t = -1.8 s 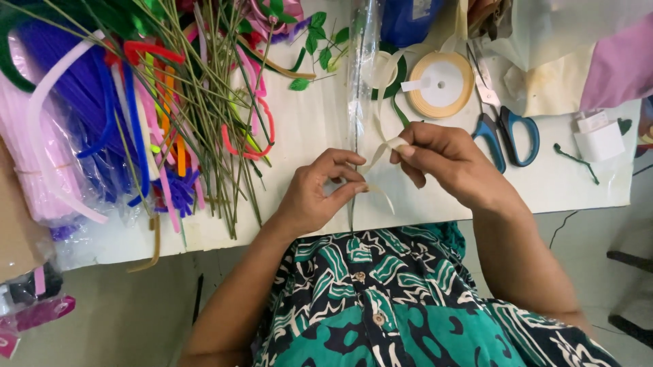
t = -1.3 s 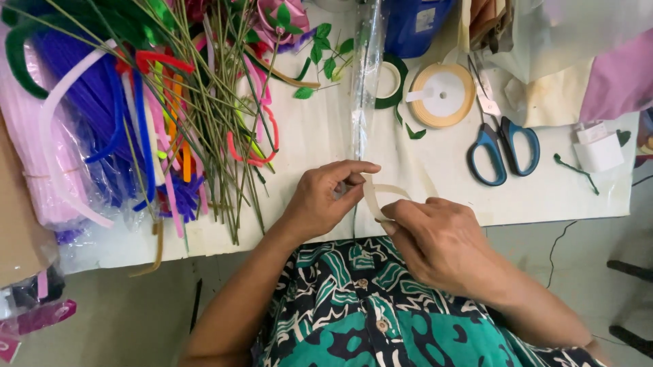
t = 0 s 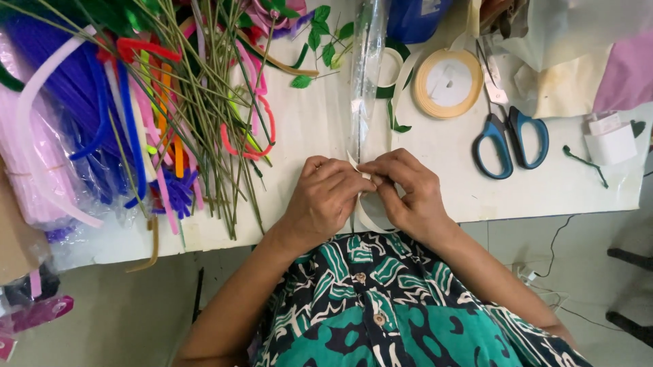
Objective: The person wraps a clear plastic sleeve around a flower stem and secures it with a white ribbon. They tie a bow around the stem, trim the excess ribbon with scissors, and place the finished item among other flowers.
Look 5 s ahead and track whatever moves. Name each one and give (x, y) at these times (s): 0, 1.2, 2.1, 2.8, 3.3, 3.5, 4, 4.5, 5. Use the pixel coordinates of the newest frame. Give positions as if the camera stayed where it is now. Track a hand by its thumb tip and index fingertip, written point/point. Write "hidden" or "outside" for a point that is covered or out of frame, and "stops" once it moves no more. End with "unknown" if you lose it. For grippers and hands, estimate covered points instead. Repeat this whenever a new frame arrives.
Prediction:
left hand: (359, 183)/(373, 189) (364, 189)/(349, 193) (333, 202)/(335, 217) (327, 212)/(326, 220) (354, 189)/(342, 188) (351, 185)/(344, 195) (350, 190)/(343, 213) (350, 194)/(343, 213) (362, 197)/(361, 201)
right hand: (379, 174)/(363, 167) (370, 175)/(358, 185) (398, 147)/(395, 162) (418, 146)/(419, 147) (374, 158)/(381, 163) (377, 162)/(378, 171) (368, 146)/(366, 162) (371, 140)/(368, 153) (396, 164)/(393, 173)

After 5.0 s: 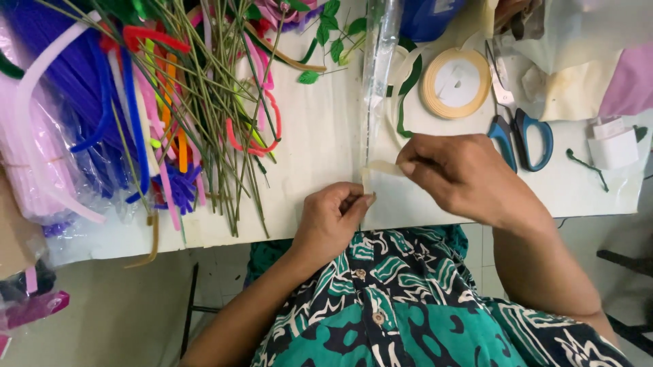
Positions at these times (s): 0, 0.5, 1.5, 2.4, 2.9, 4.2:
left hand: (370, 197)/(369, 200) (366, 202)/(372, 197) (375, 183)/(372, 186) (370, 175)/(375, 182) (358, 162)/(367, 165) (382, 179)/(376, 170)
right hand: (408, 164)/(404, 173) (399, 222)/(385, 219) (400, 193)/(400, 198) (389, 196)/(391, 193) (389, 193)/(390, 196) (385, 180)/(385, 180)

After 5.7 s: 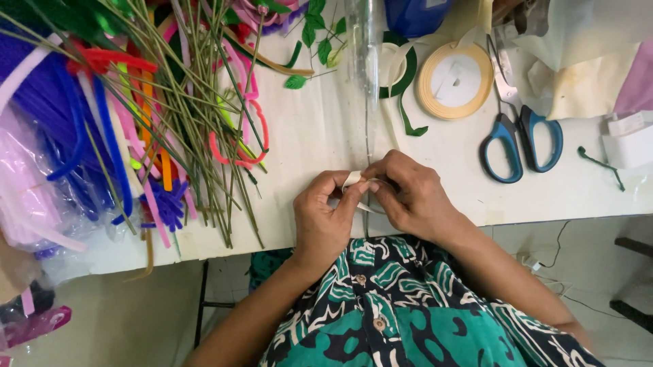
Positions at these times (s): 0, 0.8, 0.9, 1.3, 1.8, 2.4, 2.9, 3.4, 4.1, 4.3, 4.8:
flower stem in clear plastic sleeve: (366, 94) (364, 92) (364, 92) (363, 94) (350, 96) (343, 93) (345, 92) (343, 91) (335, 91) stops
left hand: (366, 182)/(360, 181) (361, 183)/(359, 181) (354, 178)/(358, 180) (348, 183)/(354, 180) (357, 193)/(360, 178) (353, 200)/(349, 183) (355, 189)/(354, 185) (347, 190)/(349, 182) (337, 181)/(347, 175) stops
right hand: (370, 183)/(366, 180) (367, 183)/(365, 181) (367, 184)/(367, 183) (369, 188)/(372, 189) (368, 188)/(371, 193) (364, 191)/(367, 192) (364, 190)/(367, 189) (365, 193)/(366, 190) (355, 185)/(359, 184) (355, 186)/(358, 184) (358, 189)/(353, 190)

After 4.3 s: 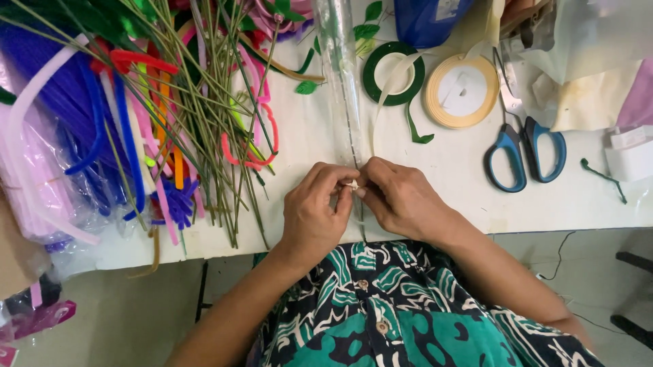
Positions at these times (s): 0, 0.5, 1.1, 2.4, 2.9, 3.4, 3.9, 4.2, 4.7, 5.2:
left hand: (347, 186)/(356, 175) (347, 188)/(353, 177) (348, 184)/(345, 182) (345, 182)/(342, 171) (345, 188)/(342, 168) (346, 185)/(342, 166) (345, 182)/(361, 168) stops
right hand: (362, 189)/(365, 188) (365, 193)/(359, 194) (364, 186)/(361, 181) (368, 183)/(367, 179) (368, 184)/(365, 181) (370, 184)/(364, 178) (374, 183)/(369, 179) (373, 184)/(369, 181) (372, 187)/(369, 187) (366, 187)/(368, 184)

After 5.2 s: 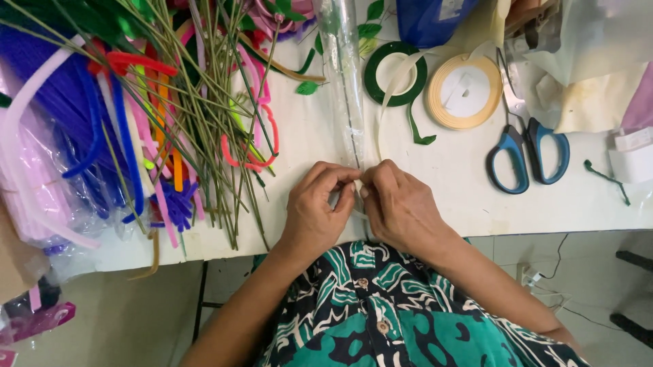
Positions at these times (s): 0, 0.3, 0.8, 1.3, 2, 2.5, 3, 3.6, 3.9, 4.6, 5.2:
cream-white satin ribbon: (359, 187) (359, 187) (361, 185) (369, 183) (368, 181) (364, 182) (368, 182) (375, 179) (376, 178) (377, 178) (365, 187)
left hand: (350, 182)/(359, 174) (351, 182)/(359, 175) (349, 182)/(356, 179) (353, 183)/(360, 176) (348, 182)/(346, 180) (348, 181)/(347, 169) (356, 181)/(349, 183) (357, 183)/(359, 191) (365, 183)/(362, 188) (362, 185)/(366, 197) (357, 188)/(357, 192)
right hand: (367, 189)/(369, 185) (371, 187)/(367, 187) (370, 184)/(371, 184) (378, 182)/(375, 184) (384, 173)/(386, 178) (374, 177)/(375, 185) (377, 177)/(377, 189) (391, 166)/(388, 179) (393, 168)/(387, 179) (393, 175)/(389, 161) (377, 185)/(374, 184)

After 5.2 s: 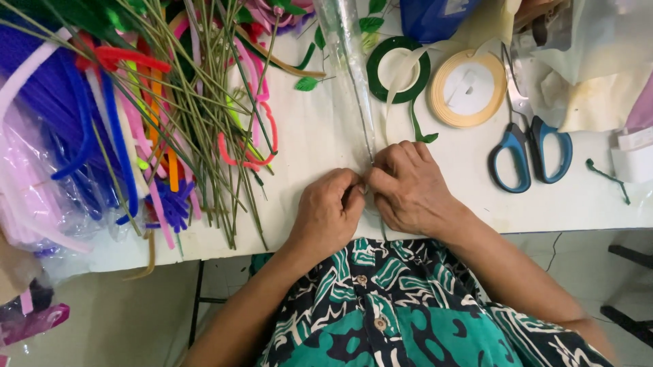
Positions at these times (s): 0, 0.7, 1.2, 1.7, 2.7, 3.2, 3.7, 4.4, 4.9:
cream-white satin ribbon: (366, 187) (382, 181) (386, 185) (387, 192) (373, 185) (376, 186) (386, 193) (373, 191) (375, 185)
left hand: (358, 187)/(358, 191) (369, 183)/(362, 179) (384, 187)/(384, 175) (385, 179)/(382, 181) (361, 175)/(349, 185) (363, 183)/(356, 193) (378, 185)/(367, 206) (356, 179)/(353, 209) (351, 170)/(359, 190)
right hand: (378, 184)/(376, 184) (407, 180)/(406, 172) (395, 188)/(402, 191) (390, 196)/(398, 202) (384, 183)/(390, 192) (384, 180)/(391, 197) (393, 186)/(398, 200) (385, 179)/(393, 189) (395, 223)/(394, 212)

